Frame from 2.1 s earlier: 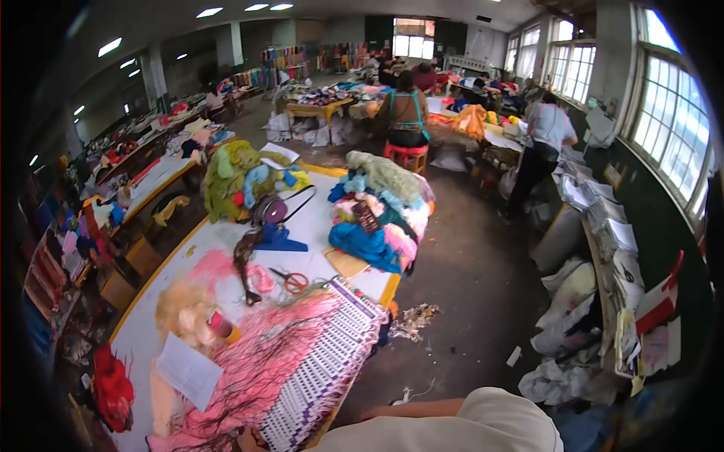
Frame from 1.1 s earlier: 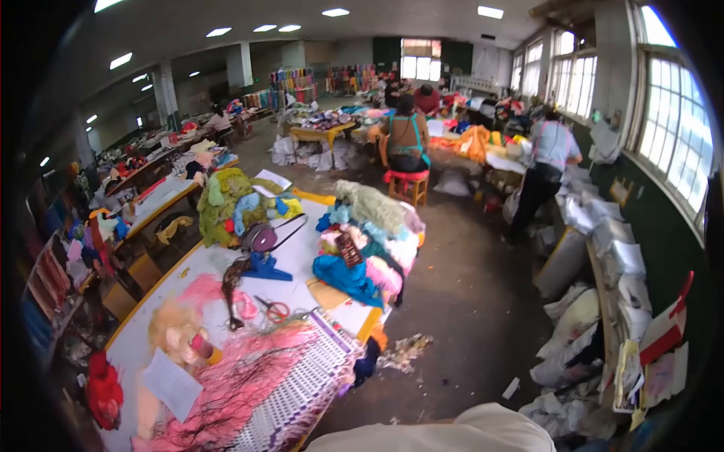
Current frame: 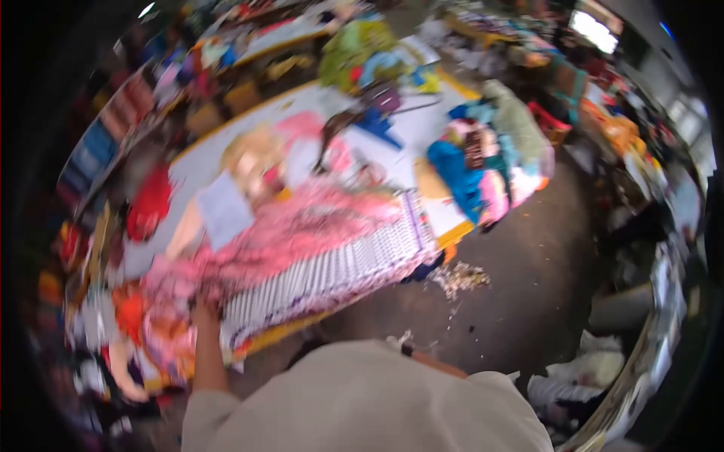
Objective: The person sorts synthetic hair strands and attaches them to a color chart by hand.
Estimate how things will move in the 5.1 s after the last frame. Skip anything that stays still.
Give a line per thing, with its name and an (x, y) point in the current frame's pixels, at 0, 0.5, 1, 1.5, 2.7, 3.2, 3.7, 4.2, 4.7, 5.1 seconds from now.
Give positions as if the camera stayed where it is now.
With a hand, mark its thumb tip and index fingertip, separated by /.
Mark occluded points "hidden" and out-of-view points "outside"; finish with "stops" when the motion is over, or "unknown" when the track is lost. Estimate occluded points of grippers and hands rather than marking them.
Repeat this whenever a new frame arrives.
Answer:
bundle of brown strands: (207, 298) (178, 294) (167, 279) (173, 263) (171, 269) (194, 289) (188, 286) (177, 296) stops
left hand: (199, 291)/(203, 298) (182, 270)/(195, 266) (174, 251)/(190, 246) (184, 238)/(200, 235) (187, 245)/(195, 244) (156, 284)/(155, 285) (220, 291)/(224, 277) (209, 279)/(212, 292) stops
right hand: (416, 388)/(413, 382) (372, 382)/(371, 377) (300, 330)/(303, 326) (198, 246)/(200, 246) (198, 247)/(199, 250) (330, 211)/(328, 212) (267, 269)/(272, 271) (215, 282)/(215, 283) stops

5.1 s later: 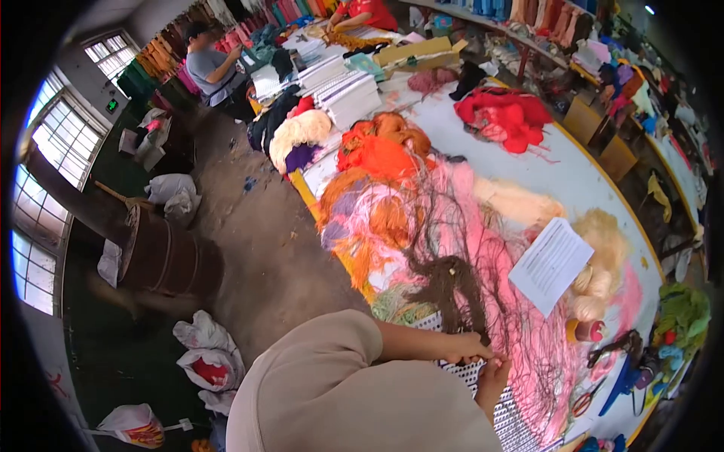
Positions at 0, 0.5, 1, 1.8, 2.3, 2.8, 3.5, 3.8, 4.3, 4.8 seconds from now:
bundle of brown strands: (455, 288) (458, 289) (473, 300) (478, 309) (480, 307) (484, 312) (474, 271) (473, 294) (459, 291) (458, 293)
left hand: (494, 357)/(483, 360) (494, 360)/(490, 365) (494, 282)/(494, 288) (492, 365)/(489, 367) (495, 349)/(493, 349) (492, 369)/(489, 372) (479, 229)/(474, 239) (476, 329)/(468, 335) (458, 337)/(453, 341) (459, 339)/(454, 343)
right hand: (494, 359)/(494, 356) (501, 367)/(498, 367) (563, 451)/(555, 449) (494, 367)/(494, 367) (491, 368)/(490, 366) (488, 367)/(487, 366) (482, 372)/(490, 369) (486, 380)/(502, 370) (474, 402)/(504, 401) (476, 400)/(506, 400)

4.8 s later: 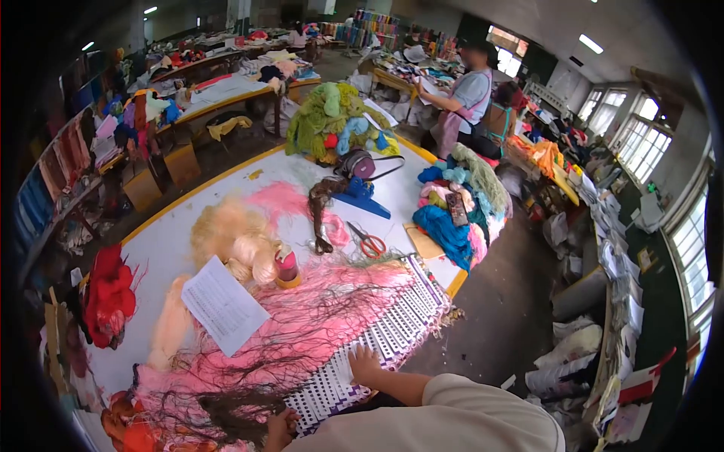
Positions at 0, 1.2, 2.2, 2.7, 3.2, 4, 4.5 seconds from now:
right hand: (353, 382)/(352, 350) (352, 385)/(351, 351) (340, 346)/(347, 328) (356, 372)/(356, 340) (343, 347)/(347, 327) (351, 382)/(350, 348) (358, 381)/(352, 346)

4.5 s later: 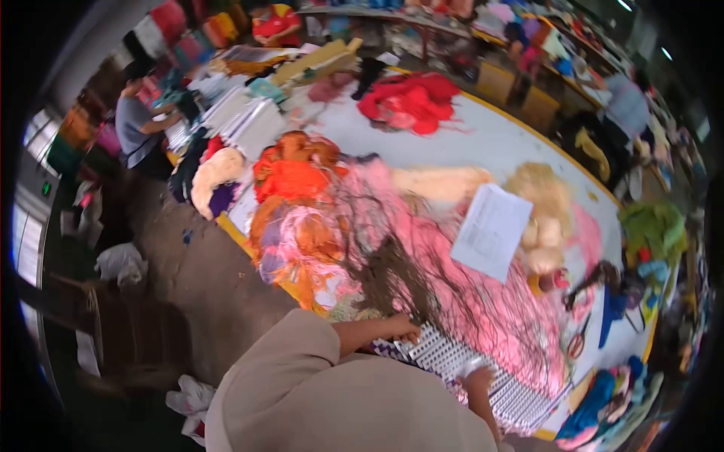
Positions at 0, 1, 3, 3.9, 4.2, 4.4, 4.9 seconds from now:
bundle of brown strands: (394, 279) (391, 279) (410, 285) (435, 297) (433, 297) (438, 303) (388, 268)
left hand: (420, 333)/(416, 338) (421, 332)/(418, 337) (460, 282)/(472, 276) (479, 299)/(488, 306) (477, 299)/(488, 304) (484, 310)/(491, 311) (340, 210)/(339, 215)
right hand: (456, 381)/(491, 366) (456, 379)/(491, 366) (486, 340)/(492, 328) (497, 314)/(489, 312) (503, 315)/(496, 318) (495, 321)/(491, 322) (584, 420)/(584, 420)

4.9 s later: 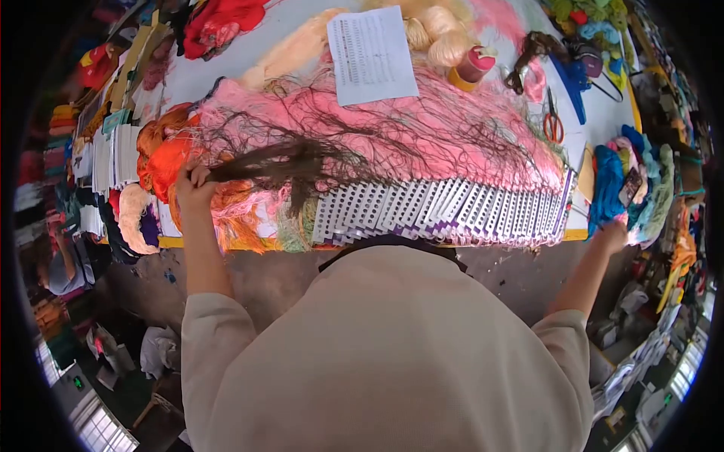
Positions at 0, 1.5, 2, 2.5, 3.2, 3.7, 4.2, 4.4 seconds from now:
bundle of brown strands: (275, 164) (346, 157) (339, 146) (342, 146) (347, 159) (356, 159) (297, 161) (318, 161)
left hand: (192, 156)/(194, 162) (419, 180)/(423, 182) (314, 116)/(317, 123) (385, 124)/(408, 128) (423, 136)/(439, 140) (430, 139)/(442, 146) (257, 136)/(259, 138) (287, 124)/(295, 131)
right hand: (608, 212)/(608, 211) (426, 186)/(427, 184) (421, 197)/(424, 189) (432, 142)/(432, 136) (439, 157)/(438, 156) (451, 159)/(450, 160) (608, 237)/(606, 236) (591, 205)/(590, 205)

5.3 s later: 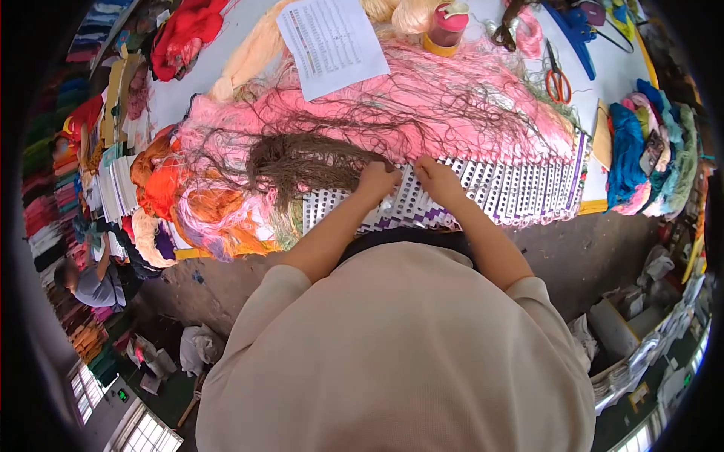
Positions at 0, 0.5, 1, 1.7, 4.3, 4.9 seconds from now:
bundle of brown strands: (311, 162) (318, 162) (311, 160) (106, 160) (208, 448) (257, 403)
left hand: (402, 176)/(397, 178) (413, 173)/(410, 178) (415, 179)/(418, 185) unknown
right hand: (419, 170)/(420, 168) (421, 171)/(424, 171) (415, 175)/(416, 169) (411, 188)/(418, 178) (278, 348)/(263, 338) (284, 385)/(236, 394)

